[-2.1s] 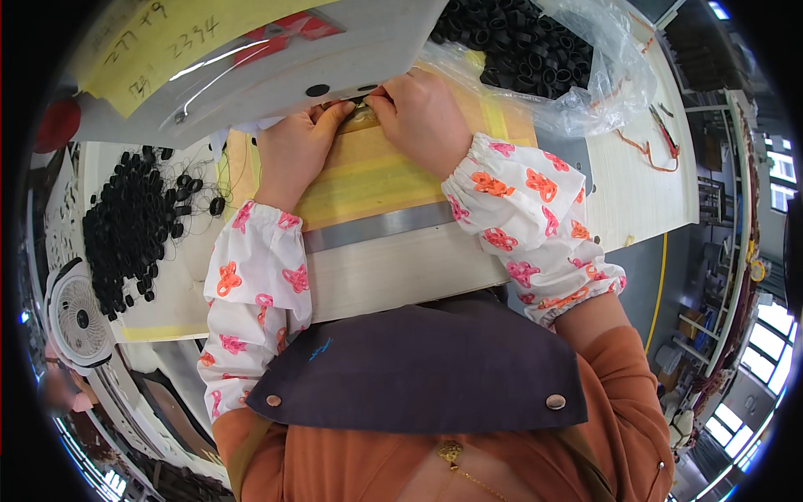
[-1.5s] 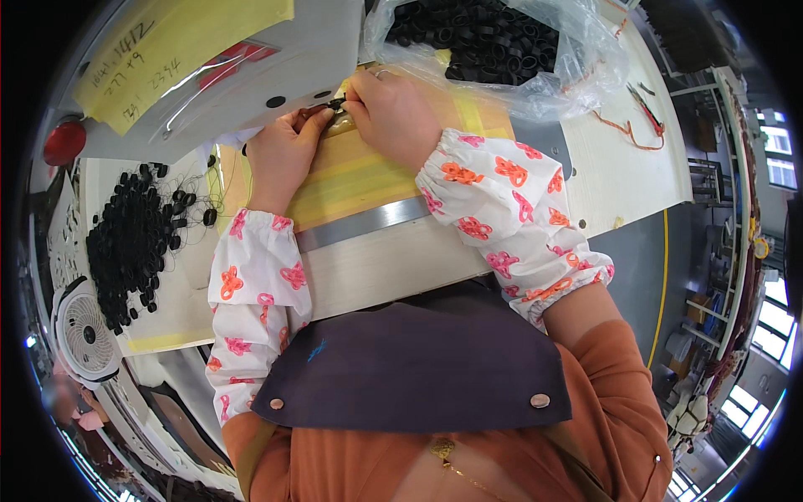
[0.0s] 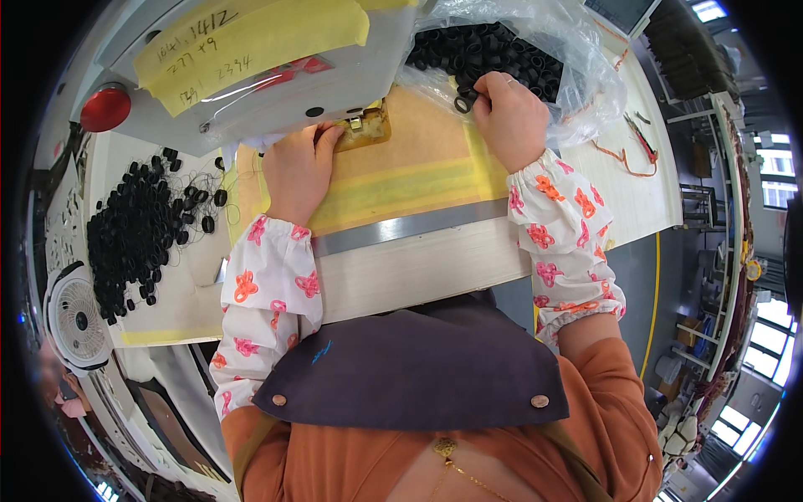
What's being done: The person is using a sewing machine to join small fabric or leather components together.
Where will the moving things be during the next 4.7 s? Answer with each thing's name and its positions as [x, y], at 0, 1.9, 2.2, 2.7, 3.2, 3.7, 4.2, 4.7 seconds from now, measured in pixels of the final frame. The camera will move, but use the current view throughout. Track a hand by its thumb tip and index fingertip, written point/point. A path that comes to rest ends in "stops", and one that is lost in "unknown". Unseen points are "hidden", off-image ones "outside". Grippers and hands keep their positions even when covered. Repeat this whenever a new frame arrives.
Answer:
small black loop: hidden hidden [354, 140] [353, 126] [354, 125] [356, 120] [353, 122] [351, 113]
left hand: [338, 129]/[328, 130] [357, 150]/[350, 145] [355, 148]/[350, 145] [350, 132]/[341, 129] [346, 126]/[340, 125] [346, 124]/[337, 126] [344, 125]/[331, 130] [342, 121]/[328, 120]
right hand: [484, 93]/[485, 88] [363, 163]/[353, 143] [368, 151]/[365, 135] [369, 128]/[372, 121] [368, 123]/[370, 118] [368, 118]/[376, 114] [365, 122]/[377, 118] [366, 118]/[381, 111]

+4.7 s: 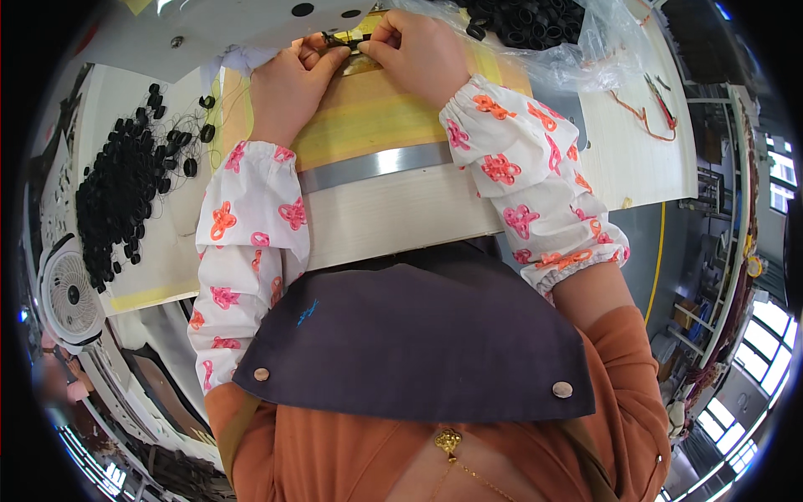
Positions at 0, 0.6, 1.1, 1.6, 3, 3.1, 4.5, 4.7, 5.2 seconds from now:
small black loop: hidden [367, 104] [362, 65] [355, 56] [356, 53] [355, 53] [332, 46] hidden hidden
small black loop: [476, 31] [476, 31] [476, 31] [476, 31] [476, 31] [476, 31] [449, 19] [428, 30] [379, 62]
left hand: [342, 52]/[327, 53] [349, 60]/[353, 52] [355, 74]/[354, 66] [347, 65]/[335, 66] [343, 59]/[334, 68] [343, 59]/[334, 69] [323, 71]/[316, 51] [338, 62]/[325, 49] [336, 58]/[332, 63]
right hand: [368, 49]/[385, 42] [364, 114]/[364, 98] [369, 60]/[371, 51] [370, 56]/[374, 48] [372, 50]/[380, 45] [372, 50]/[380, 45] [440, 22]/[442, 9] [381, 56]/[371, 50] [370, 80]/[374, 60]

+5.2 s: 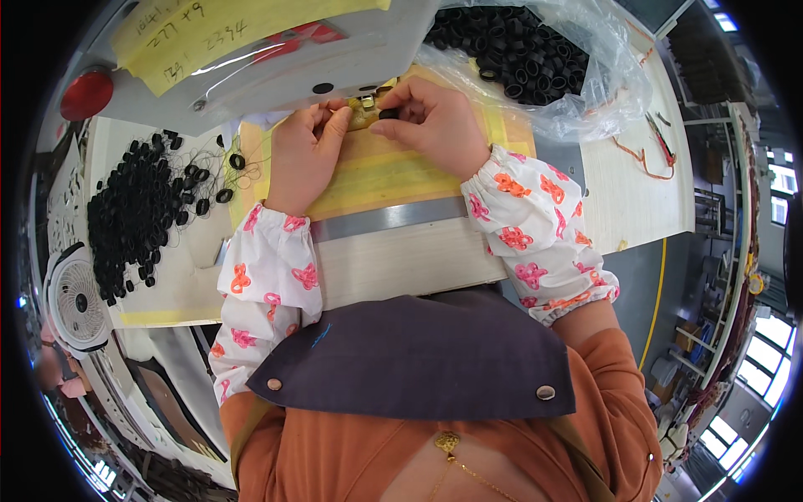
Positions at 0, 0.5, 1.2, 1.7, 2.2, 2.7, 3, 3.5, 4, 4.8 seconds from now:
small black loop: [388, 114] [346, 124] [357, 115] [365, 110] [369, 100] [366, 96] [370, 96] [361, 97] [368, 91] hidden
left hand: [346, 107]/[342, 109] [371, 127]/[363, 122] [366, 133]/[361, 126] [358, 114]/[354, 106] [361, 105]/[351, 103] [357, 100]/[348, 100] [360, 101]/[349, 101] [353, 102]/[344, 103] [360, 99]/[345, 101] [377, 168]/[383, 158]
right hand: [379, 129]/[383, 109] [377, 134]/[361, 120] [373, 141]/[363, 126] [374, 116]/[379, 102] [386, 100]/[388, 91] [383, 96]/[384, 89] [386, 96]/[391, 90] [380, 96]/[392, 93] [382, 95]/[394, 92] [379, 125]/[383, 119]

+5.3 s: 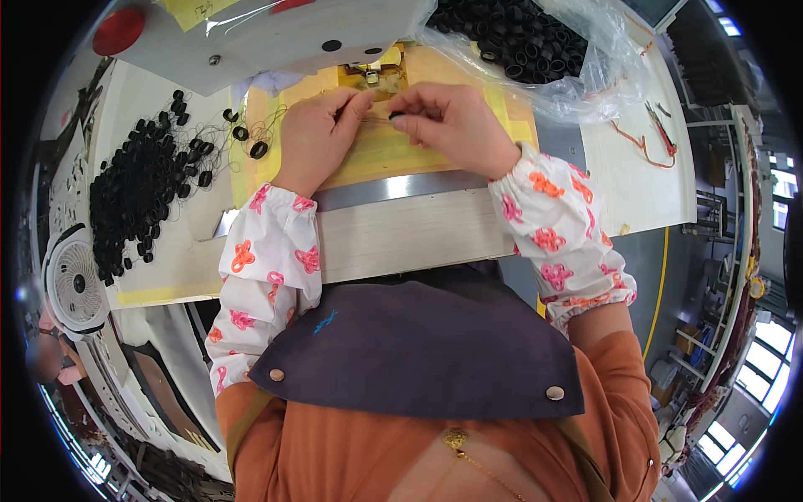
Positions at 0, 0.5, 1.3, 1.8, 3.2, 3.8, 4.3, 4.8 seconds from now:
small black loop: [397, 115] [371, 91] [377, 80] [377, 81] [375, 77] [271, 118] stops
left hand: [372, 98]/[366, 105] [366, 100]/[361, 89] [365, 83]/[357, 86] [366, 84]/[359, 84] [363, 87]/[347, 92] [261, 373]/[278, 311] outside outside/[326, 498]
right hand: [396, 127]/[396, 118] [380, 100]/[388, 95] [391, 79]/[396, 74] [392, 79]/[397, 75] [389, 78]/[399, 74] [601, 432]/[577, 440] outside/[645, 486] [533, 352]/[530, 342]

